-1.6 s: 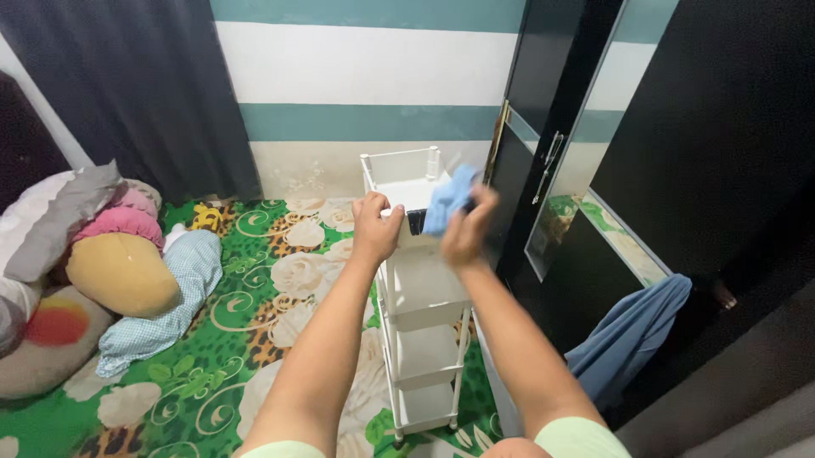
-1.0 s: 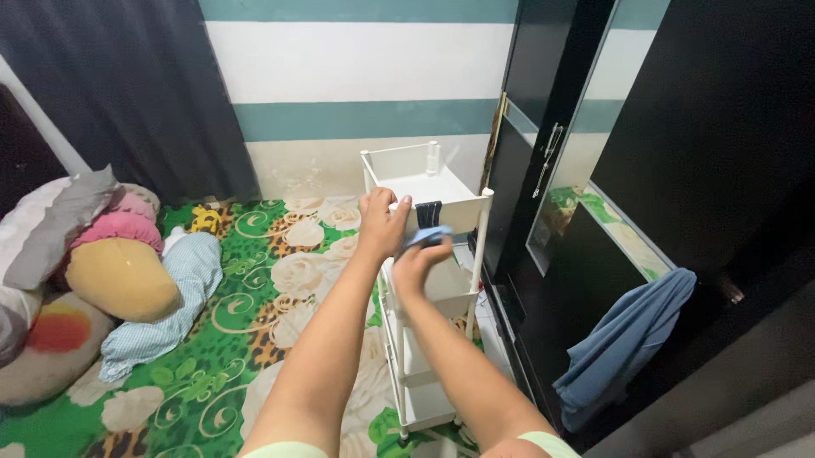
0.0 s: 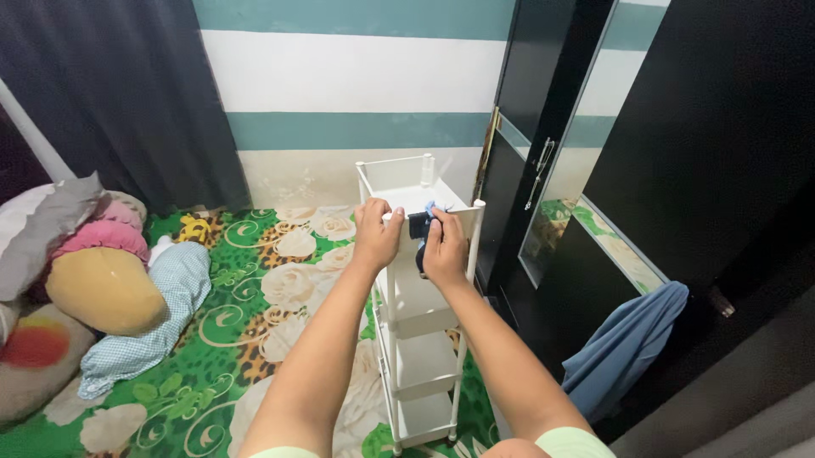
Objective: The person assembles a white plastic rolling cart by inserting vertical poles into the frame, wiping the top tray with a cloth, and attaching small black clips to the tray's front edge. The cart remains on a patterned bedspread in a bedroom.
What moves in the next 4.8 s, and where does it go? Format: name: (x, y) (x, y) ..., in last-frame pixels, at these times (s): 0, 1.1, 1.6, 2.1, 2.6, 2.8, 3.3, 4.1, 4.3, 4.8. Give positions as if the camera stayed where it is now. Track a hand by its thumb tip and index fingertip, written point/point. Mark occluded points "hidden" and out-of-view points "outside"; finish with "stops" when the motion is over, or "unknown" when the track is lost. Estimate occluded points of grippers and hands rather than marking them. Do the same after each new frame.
white plastic rolling cart: (418, 305) (414, 307) (419, 311) (420, 307) (420, 305) (422, 304) (415, 304) (394, 291) (391, 297) (386, 292)
blue and maroon wiping cloth: (429, 237) (434, 243) (433, 254) (435, 263) (477, 227) (394, 259) (463, 208) (394, 260) (409, 243) (409, 222)
left hand: (401, 213)/(389, 213) (394, 216)/(384, 219) (388, 218)/(379, 219) (402, 220)/(389, 219) (403, 218)/(389, 216) (401, 215)/(389, 213) (390, 218)/(382, 219) (387, 214)/(381, 196) (397, 223)/(382, 236) (366, 217)/(367, 230)
right hand: (441, 221)/(442, 210) (420, 224)/(418, 217) (422, 225)/(418, 213) (430, 225)/(431, 218) (454, 236)/(460, 233) (399, 258)/(404, 253) (467, 209)/(466, 212) (401, 230)/(407, 228) (418, 221)/(417, 222) (415, 222)/(418, 224)

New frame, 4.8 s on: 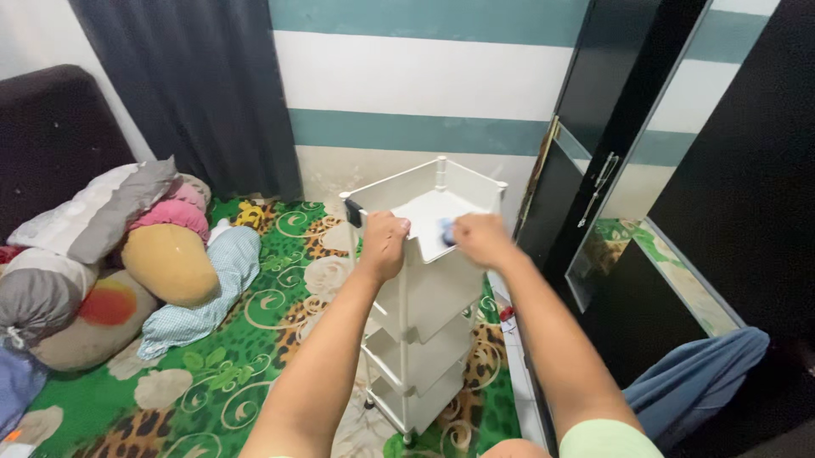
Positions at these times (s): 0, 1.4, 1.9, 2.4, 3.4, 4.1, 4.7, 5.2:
white plastic rolling cart: (418, 303) (432, 290) (424, 283) (420, 295) (414, 304) (406, 304) (421, 305) (424, 305)
blue and maroon wiping cloth: (448, 233) (443, 242) (501, 231) (482, 254) (442, 244) (454, 217) (483, 229) (438, 254)
left hand: (405, 225)/(405, 237) (382, 222)/(371, 222) (375, 223)/(361, 201) (364, 220)/(351, 196) (429, 221)/(431, 233) (406, 226)/(408, 246) (400, 224)/(406, 239) (425, 220)/(417, 236)
right hand: (454, 233)/(458, 235) (433, 255)/(446, 247) (502, 231)/(517, 223) (491, 240)/(503, 238) (444, 251)/(456, 236) (455, 221)/(475, 202) (492, 214)/(489, 222) (444, 251)/(454, 246)

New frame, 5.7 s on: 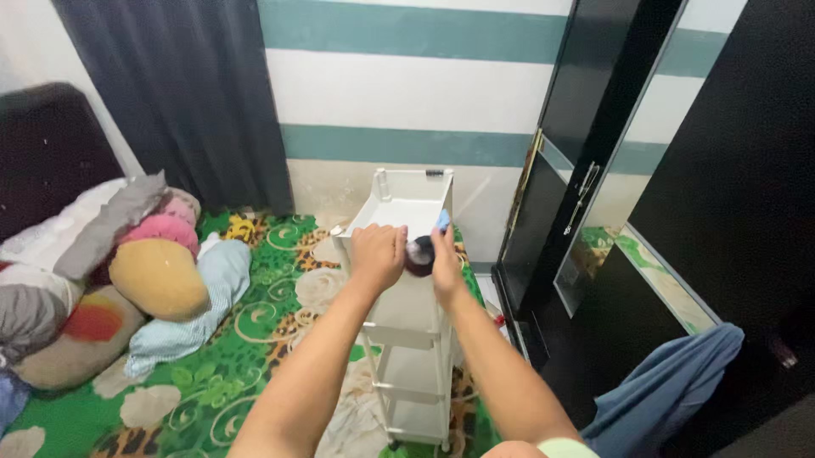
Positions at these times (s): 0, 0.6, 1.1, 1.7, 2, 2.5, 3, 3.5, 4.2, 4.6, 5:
white plastic rolling cart: (405, 310) (392, 308) (391, 305) (408, 303) (426, 315) (434, 313) (435, 294) (413, 311) (429, 320) (430, 322) (432, 316)
blue and maroon wiping cloth: (428, 246) (421, 220) (392, 246) (450, 229) (483, 185) (482, 246) (464, 248) (480, 233) (493, 233) (484, 222) (482, 232)
left hand: (406, 227)/(400, 244) (372, 240)/(364, 259) (366, 233)/(362, 251) (388, 234)/(373, 222) (402, 238)/(385, 248) (435, 243)/(409, 252) (443, 247)/(437, 250) (482, 266)/(473, 243) (391, 235)/(371, 211) (404, 255)/(389, 227) (415, 261)/(398, 230)
right hand: (442, 232)/(440, 222) (420, 210)/(429, 193) (401, 241)/(408, 217) (443, 219)/(450, 207) (475, 183)/(487, 167) (491, 257)/(489, 247) (472, 248)/(478, 258) (490, 239)/(493, 236) (495, 225)/(499, 223) (491, 246)/(483, 229) (483, 220)/(489, 210)

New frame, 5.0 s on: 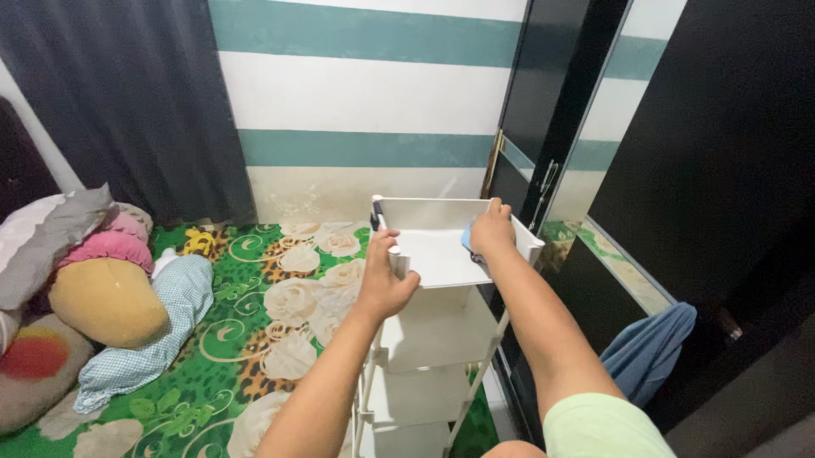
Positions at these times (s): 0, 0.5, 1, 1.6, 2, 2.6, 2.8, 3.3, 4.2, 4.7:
white plastic rolling cart: (430, 328) (432, 328) (430, 329) (412, 318) (414, 301) (406, 309) (405, 308) (408, 320) stops
blue and maroon wiping cloth: (470, 242) (462, 217) (400, 255) (463, 291) (462, 290) (456, 296) (457, 292) (480, 285) (443, 284) (427, 232)
left hand: (411, 273)/(395, 242) (420, 279)/(406, 248) (396, 263)/(382, 231) (356, 244)/(347, 255) (357, 241)/(345, 250) (337, 252)/(343, 261) (337, 254)/(342, 261) (356, 282)/(338, 256) (391, 284)/(376, 239) (389, 267)/(373, 224)
right hand: (472, 230)/(477, 220) (462, 219)/(466, 210) (411, 254)/(404, 251) (476, 261)/(475, 266) (473, 264)/(475, 270) (462, 264)/(468, 266) (459, 265)/(469, 264) (484, 283)/(489, 276) (453, 267)/(450, 226) (435, 209)/(430, 189)

